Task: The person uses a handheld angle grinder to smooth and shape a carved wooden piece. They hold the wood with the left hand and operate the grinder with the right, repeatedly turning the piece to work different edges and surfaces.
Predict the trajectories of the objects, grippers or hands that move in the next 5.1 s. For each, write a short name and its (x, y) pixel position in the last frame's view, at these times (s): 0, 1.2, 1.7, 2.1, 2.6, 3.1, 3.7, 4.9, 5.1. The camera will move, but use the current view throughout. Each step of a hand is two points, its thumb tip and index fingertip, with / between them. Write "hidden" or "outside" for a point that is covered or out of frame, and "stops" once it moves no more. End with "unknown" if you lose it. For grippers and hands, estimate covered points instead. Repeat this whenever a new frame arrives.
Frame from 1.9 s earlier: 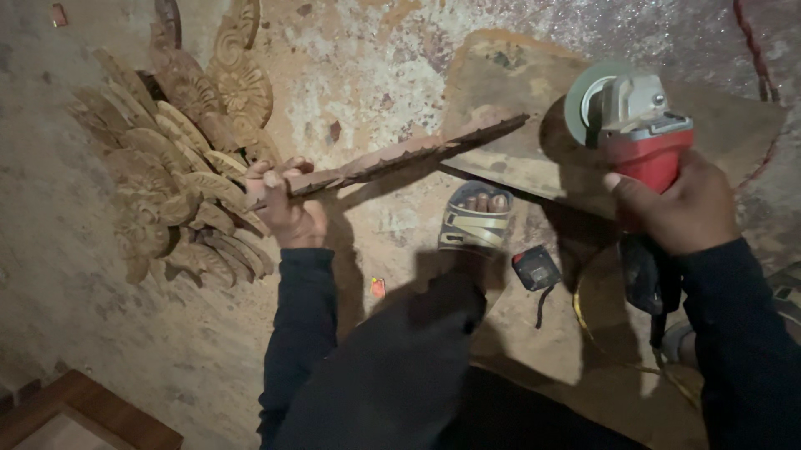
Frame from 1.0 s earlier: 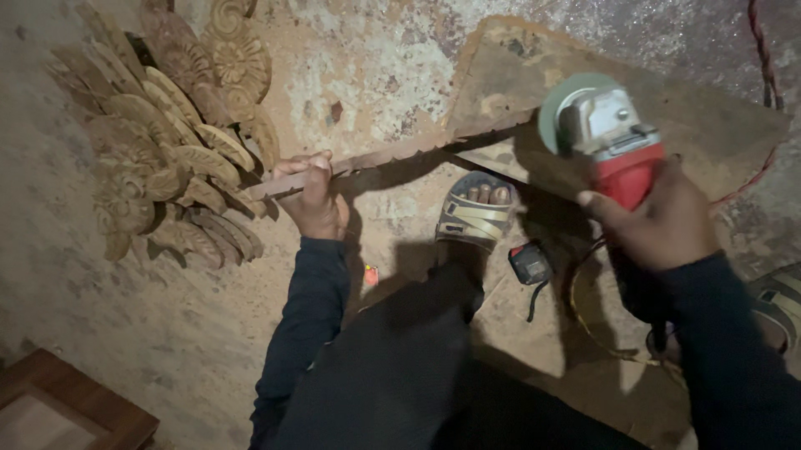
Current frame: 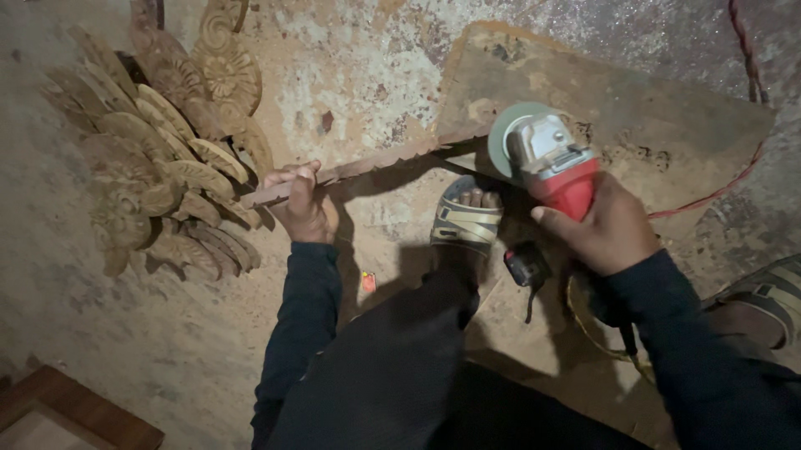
red angle grinder: (567, 191) (537, 205) (593, 183) (594, 186) (587, 186) (602, 179) (587, 177) (662, 151) (669, 148)
carved wooden floral piece: (382, 160) (392, 156) (390, 156) (389, 155) (390, 156) (387, 156) (386, 155) (381, 130) (388, 126)
left hand: (302, 172)/(292, 180) (300, 179)/(296, 186) (298, 179)/(296, 182) (298, 177)/(300, 184) (301, 174)/(302, 182) (303, 176)/(303, 181) (302, 175)/(301, 177) (292, 134)/(290, 127) (300, 131)/(294, 122)
right hand: (541, 214)/(575, 181) (516, 232)/(551, 187) (575, 201)/(582, 186) (573, 209)/(575, 178) (571, 205)/(575, 184) (590, 189)/(589, 191) (570, 200)/(574, 168) (653, 158)/(647, 142) (656, 156)/(655, 146)

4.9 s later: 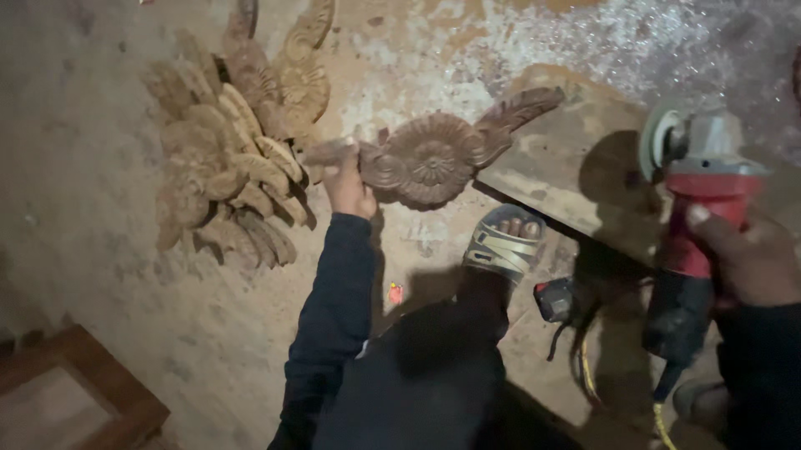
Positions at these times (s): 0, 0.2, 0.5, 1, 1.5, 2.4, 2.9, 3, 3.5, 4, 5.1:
red angle grinder: (705, 210) (712, 207) (709, 203) (735, 201) (746, 206) (762, 199) (693, 235) (677, 245) (627, 254) (621, 250) (800, 227)
carved wooden floral piece: (432, 156) (439, 153) (471, 145) (481, 140) (494, 135) (500, 150) (507, 165) (518, 164) (531, 171) (529, 169) (526, 152)
left hand: (353, 148)/(352, 141) (362, 146)/(357, 137) (384, 141)/(391, 137) (416, 152)/(425, 143) (428, 164)/(425, 144) (443, 198)/(426, 180) (489, 221)/(472, 202) (507, 225)/(484, 202) (528, 231)/(511, 214) (528, 237)/(505, 221) (428, 149)/(440, 144)
right hand: (695, 215)/(690, 199) (698, 212)/(698, 204) (692, 213)/(702, 190) (707, 218)/(716, 201) (718, 217)/(726, 202) (743, 218)/(741, 203) (649, 265)/(710, 207) (629, 279)/(699, 219) (587, 296)/(673, 221) (585, 295)/(677, 222) (758, 232)/(778, 212)

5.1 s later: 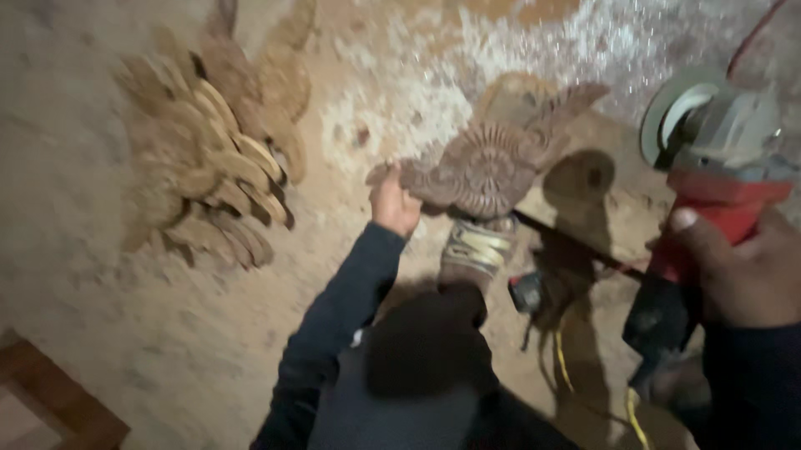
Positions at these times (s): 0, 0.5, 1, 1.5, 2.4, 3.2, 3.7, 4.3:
red angle grinder: (713, 210) (716, 212) (720, 220) (745, 217) (700, 229) (604, 245) (594, 246) (629, 231)
carved wooden floral piece: (486, 166) (492, 170) (481, 177) (494, 169) (444, 149) (474, 161) stops
left hand: (396, 163)/(407, 159) (437, 197)/(428, 212) (415, 190)/(425, 158) (413, 184)/(418, 162) (389, 183)/(385, 182) (420, 207)/(412, 198) (417, 197)/(409, 204) (412, 197)/(407, 206)
right hand: (683, 216)/(695, 200) (692, 223)/(697, 207) (688, 223)/(703, 206) (736, 221)/(725, 215) (657, 248)/(704, 218) (572, 281)/(639, 219) (564, 282)/(637, 211) (594, 254)/(629, 219)

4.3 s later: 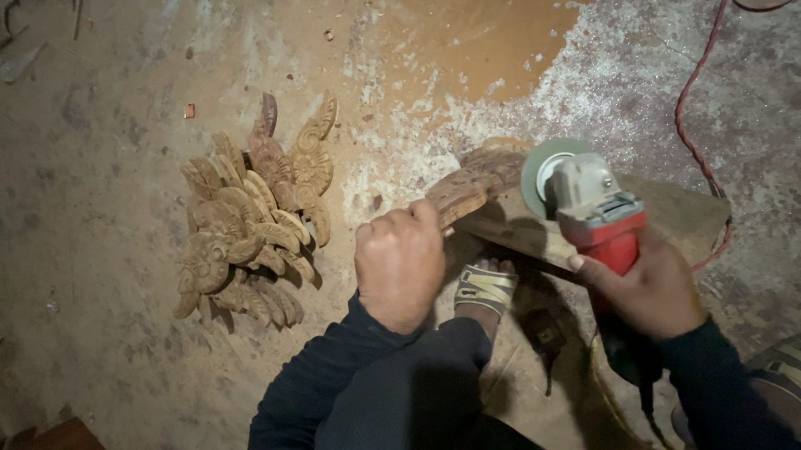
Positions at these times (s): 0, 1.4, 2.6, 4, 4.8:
red angle grinder: (606, 244) (578, 248) (628, 231) (617, 235) (566, 244)
carved wooden floral piece: (466, 188) (465, 187) (408, 162) (483, 184) (485, 185)
left hand: (411, 217)/(408, 225) (411, 219)/(408, 228) (354, 191)/(347, 173) (470, 192)/(454, 178) (466, 193)/(459, 178)
right hand: (577, 265)/(606, 235) (556, 283)/(597, 239) (606, 248)/(623, 230) (590, 265)/(631, 220) (542, 274)/(586, 231)

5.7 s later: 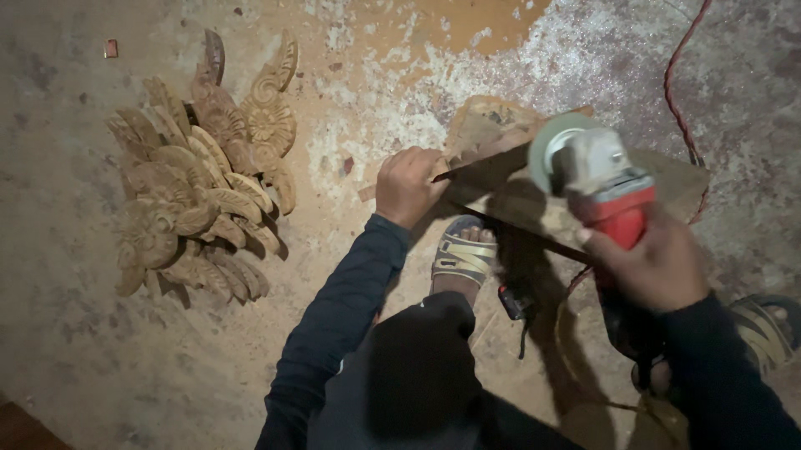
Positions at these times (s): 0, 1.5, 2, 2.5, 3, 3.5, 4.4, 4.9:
red angle grinder: (616, 215) (539, 228) (563, 219) (598, 208) (519, 224) (599, 205) (594, 211) (563, 214)
carved wooden floral piece: (482, 156) (509, 139) (482, 156) (483, 153) (494, 148) (488, 155) (463, 183) (466, 185)
left hand: (446, 177)/(439, 157) (438, 183)/(436, 162) (435, 179)/(432, 163) (434, 180)/(429, 166) (432, 182)/(426, 166) (427, 188)/(429, 168) (457, 197)/(450, 179) (461, 205)/(457, 182)
right hand: (589, 239)/(619, 213) (524, 263)/(557, 209) (542, 248)/(573, 204) (576, 222)/(593, 202) (509, 256)/(538, 208) (579, 223)/(595, 203) (569, 233)/(611, 200) (546, 241)/(593, 195)

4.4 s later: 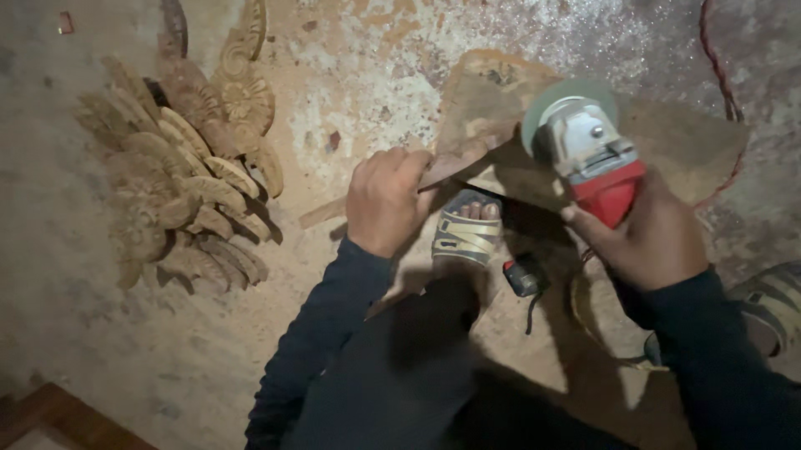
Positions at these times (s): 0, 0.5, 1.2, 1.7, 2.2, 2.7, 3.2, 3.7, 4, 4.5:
red angle grinder: (601, 188) (564, 193) (570, 195) (585, 187) (534, 202) (553, 196) (566, 191) (580, 185) (541, 197) (554, 195)
left hand: (439, 182)/(428, 163) (445, 190)/(436, 166) (441, 178)/(428, 166) (418, 184)/(407, 168) (419, 186)/(405, 169) (420, 180)/(404, 170) (413, 181)/(397, 171) (411, 184)/(402, 167) (413, 187)/(401, 168) (412, 191)/(400, 169)
right hand: (571, 215)/(622, 172) (543, 226)/(600, 168) (549, 228)/(591, 176) (565, 213)/(587, 189) (523, 236)/(561, 187) (537, 223)/(558, 188) (545, 216)/(572, 186) (555, 213)/(593, 189) (525, 231)/(565, 183) (536, 226)/(568, 197)

